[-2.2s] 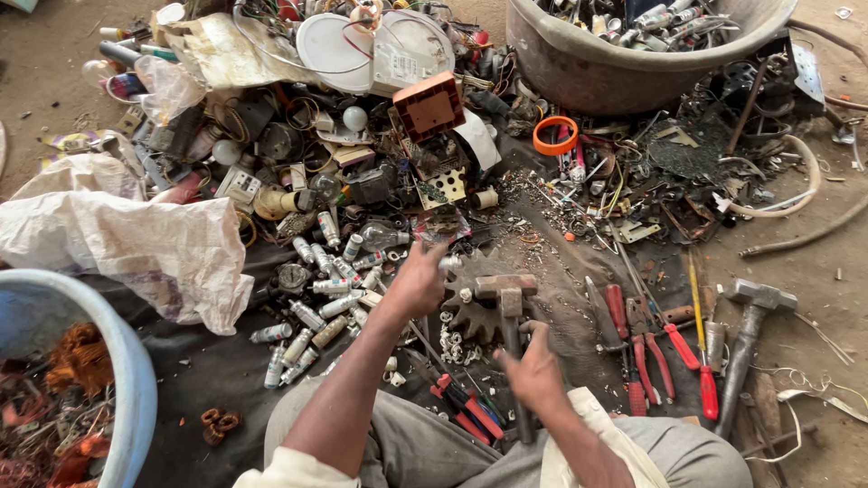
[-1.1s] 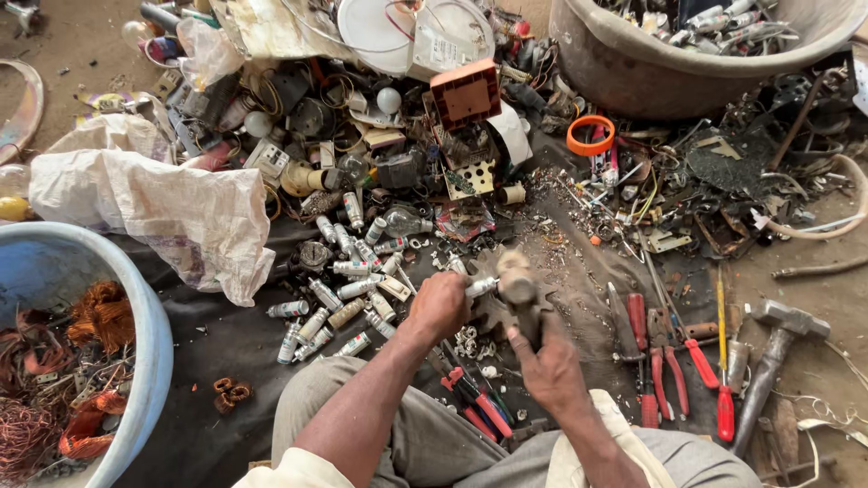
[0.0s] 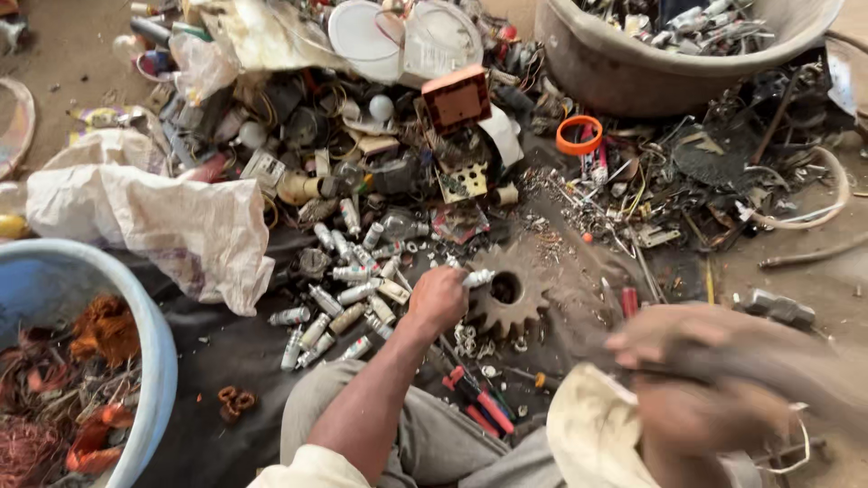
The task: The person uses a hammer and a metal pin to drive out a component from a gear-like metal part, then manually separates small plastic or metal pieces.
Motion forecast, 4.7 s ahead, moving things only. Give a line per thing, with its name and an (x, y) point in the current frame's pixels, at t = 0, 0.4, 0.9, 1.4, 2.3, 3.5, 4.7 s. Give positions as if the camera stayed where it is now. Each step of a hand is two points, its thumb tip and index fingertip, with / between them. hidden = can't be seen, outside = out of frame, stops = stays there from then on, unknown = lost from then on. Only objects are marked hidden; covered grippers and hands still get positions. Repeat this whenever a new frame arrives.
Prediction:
rusty hammer with dark handle: (759, 373) (549, 288) (555, 298) (589, 295) (546, 296) (529, 315) (529, 315)
left hand: (462, 289)/(466, 285) (460, 290)/(466, 279) (446, 287)/(456, 283) (454, 284)/(462, 273) (463, 291)/(469, 283) (476, 266)/(480, 271) (466, 265)/(453, 273)
right hand: (686, 379)/(656, 341) (539, 322)/(540, 337) (548, 330)/(539, 330) (570, 341)/(559, 334) (540, 307)/(532, 330) (521, 324)/(546, 325) (537, 319)/(539, 323)

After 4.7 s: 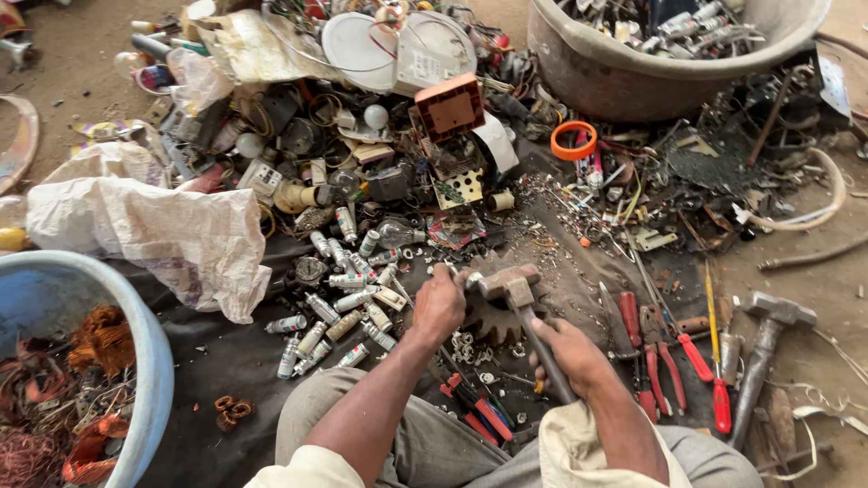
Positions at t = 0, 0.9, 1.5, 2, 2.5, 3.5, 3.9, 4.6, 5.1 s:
rusty hammer with dark handle: (526, 319) (547, 289) (535, 288) (513, 297) (519, 291) (516, 302) (535, 307) (526, 294) (541, 311)
left hand: (462, 269)/(449, 277) (462, 269)/(450, 279) (464, 271)/(459, 282) (462, 288)/(465, 275) (455, 288)/(464, 274) (459, 291)/(465, 282) (458, 297)/(464, 280) (452, 291)/(461, 281) (465, 280)/(465, 268)
right hand: (533, 323)/(536, 327) (536, 318)/(554, 300) (527, 312)/(530, 306) (516, 320)/(526, 306) (520, 322)/(533, 295) (512, 326)/(527, 303) (522, 331)/(534, 312) (520, 326)/(535, 301) (531, 318)/(528, 326)

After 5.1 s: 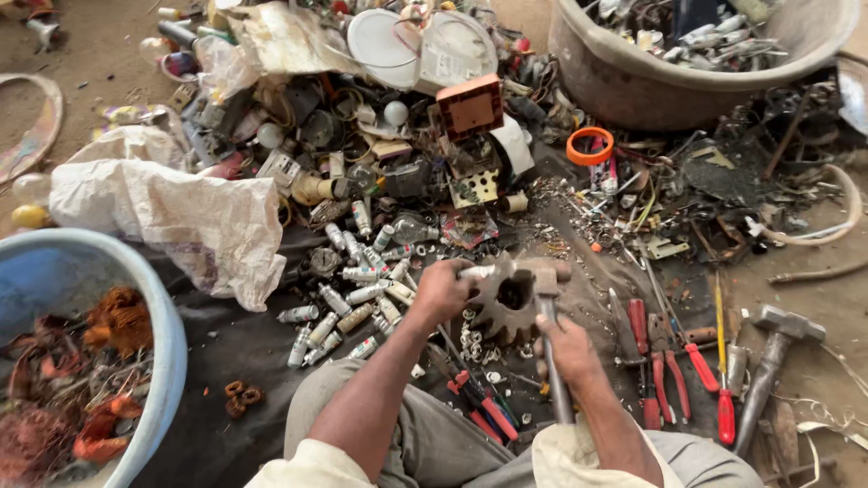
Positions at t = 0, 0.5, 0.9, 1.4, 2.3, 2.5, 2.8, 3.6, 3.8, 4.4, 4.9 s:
rusty hammer with dark handle: (549, 314) (529, 312) stops
small white cylindrical cartridge with label: (476, 272) (493, 299) (500, 305) (480, 275) (509, 298) (516, 294) (514, 297) (521, 314) (520, 317) (511, 304) (520, 310)
left hand: (475, 281)/(475, 269) (493, 285)/(486, 291) (488, 270)/(486, 288) (490, 275)/(474, 267) (505, 293)/(510, 300) (509, 295)/(513, 300) (509, 296)/(504, 300) (480, 263)/(492, 262) (495, 287)/(504, 270) (437, 228)/(429, 213) (404, 219)/(400, 211)
right hand: (539, 321)/(535, 330) (502, 312)/(500, 295) (504, 313)/(504, 300) (512, 309)/(517, 295) (509, 309)/(511, 296) (521, 301)/(516, 292) (516, 306)/(511, 297) (527, 312)/(519, 294) (517, 306)/(510, 294) (503, 311)/(518, 297) (517, 311)/(519, 299)

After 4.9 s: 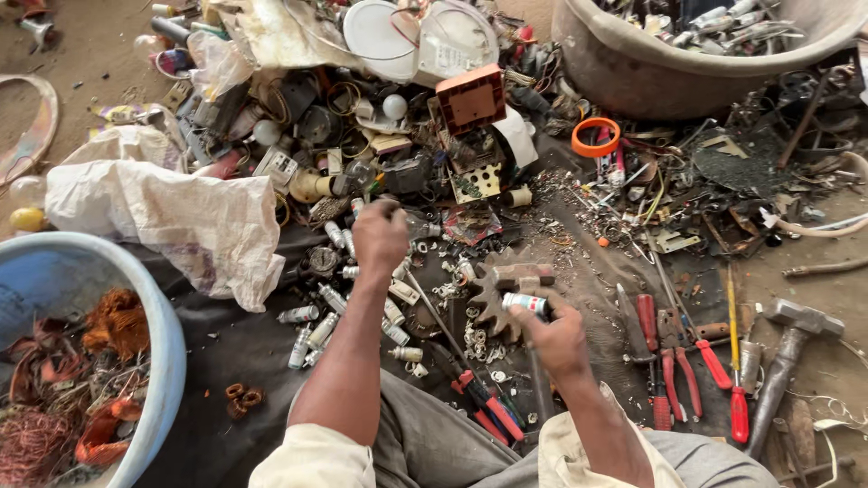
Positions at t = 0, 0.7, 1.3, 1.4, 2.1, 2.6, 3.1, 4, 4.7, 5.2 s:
rusty hammer with dark handle: (532, 317) (532, 317) (533, 312) (536, 312) (568, 293) (559, 296) (701, 355) (572, 289) (622, 337) (520, 305)
small white cylindrical cartridge with label: hidden hidden (453, 253) (452, 247) (499, 273) (484, 274) (487, 277) (488, 281) (487, 274) (480, 283)
left hand: (406, 214)/(402, 206) (427, 233)/(427, 224) (442, 254)/(447, 249) (445, 256)/(450, 246) (486, 277)/(489, 262) (469, 284)/(471, 278) (472, 288)/(474, 280) (478, 287)/(478, 277) (473, 288)/(474, 279) (478, 290)/(477, 288)
right hand: (521, 306)/(523, 294) (660, 178)/(692, 146) (520, 347)/(544, 320) (521, 344)/(542, 326) (544, 317)/(536, 316) (532, 326)/(544, 306) (579, 343)/(580, 328) (559, 327)/(552, 335) (555, 321)/(552, 319) (512, 322)/(525, 326)

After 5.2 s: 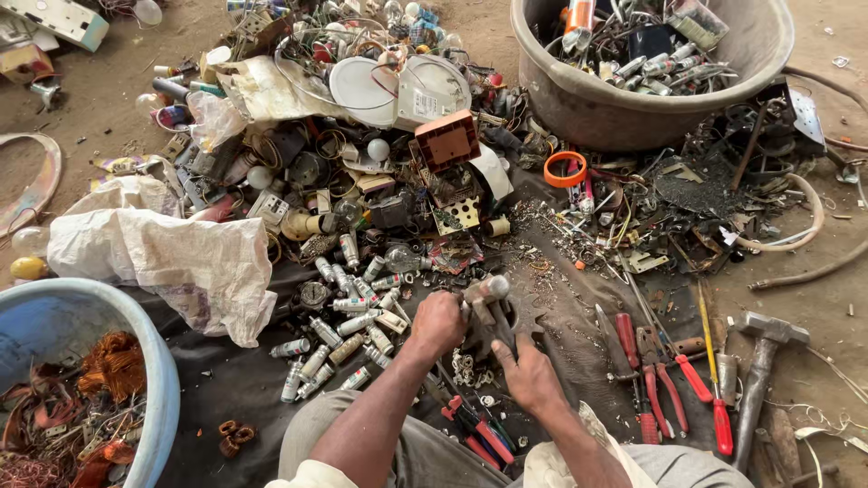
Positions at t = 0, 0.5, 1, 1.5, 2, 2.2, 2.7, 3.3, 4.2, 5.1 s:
rusty hammer with dark handle: (499, 323) (591, 307) (585, 305) (630, 331) (563, 296) (508, 327) (512, 329) (539, 314) (503, 368) (502, 359)
small white cylindrical cartridge with label: (464, 306) (470, 305) (469, 303) (471, 304) (473, 304) (468, 308) (466, 309) (465, 311) (455, 292) (489, 318)
left hand: (463, 314)/(461, 312) (462, 318)/(457, 303) (456, 313)/(455, 301) (459, 315)/(454, 303) (465, 313)/(465, 308) (458, 311)/(464, 305) (456, 316)/(458, 315) (462, 312)/(458, 301) (452, 280)/(468, 278) (489, 300)/(495, 308)
right hand: (496, 343)/(510, 346) (548, 340)/(545, 336) (549, 335)/(543, 339) (560, 354)/(555, 344) (548, 339)/(543, 335) (511, 343)/(526, 337) (521, 347)/(531, 341) (534, 330)/(527, 344) (486, 383)/(492, 394) (495, 331)/(502, 322)

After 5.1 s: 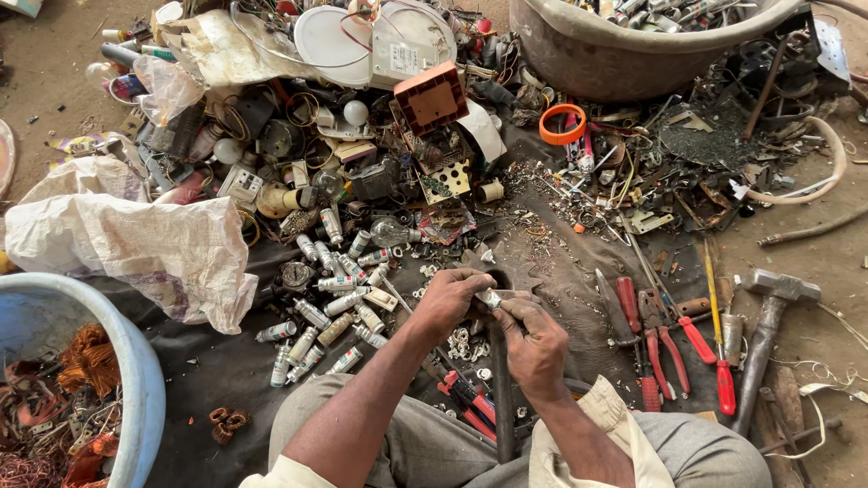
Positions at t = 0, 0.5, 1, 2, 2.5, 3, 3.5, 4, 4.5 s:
small white cylindrical cartridge with label: (488, 298) (491, 303) (496, 312) (490, 304) (497, 318) (473, 341) (493, 346) (513, 351) (531, 356)
left hand: (488, 279)/(495, 286) (494, 278)/(497, 287) (456, 255)/(460, 267) (494, 275)/(481, 289) (504, 286)/(494, 297) (440, 238)/(430, 247) (444, 231)/(437, 254) (445, 230)/(439, 259) (444, 228)/(441, 248)
right hand: (495, 313)/(501, 303) (500, 315)/(502, 314) (503, 321)/(508, 322) (500, 313)/(492, 307) (513, 311)/(506, 310) (474, 366)/(466, 351) (538, 374)/(537, 369) (504, 390)/(509, 382) (535, 369)/(540, 364)

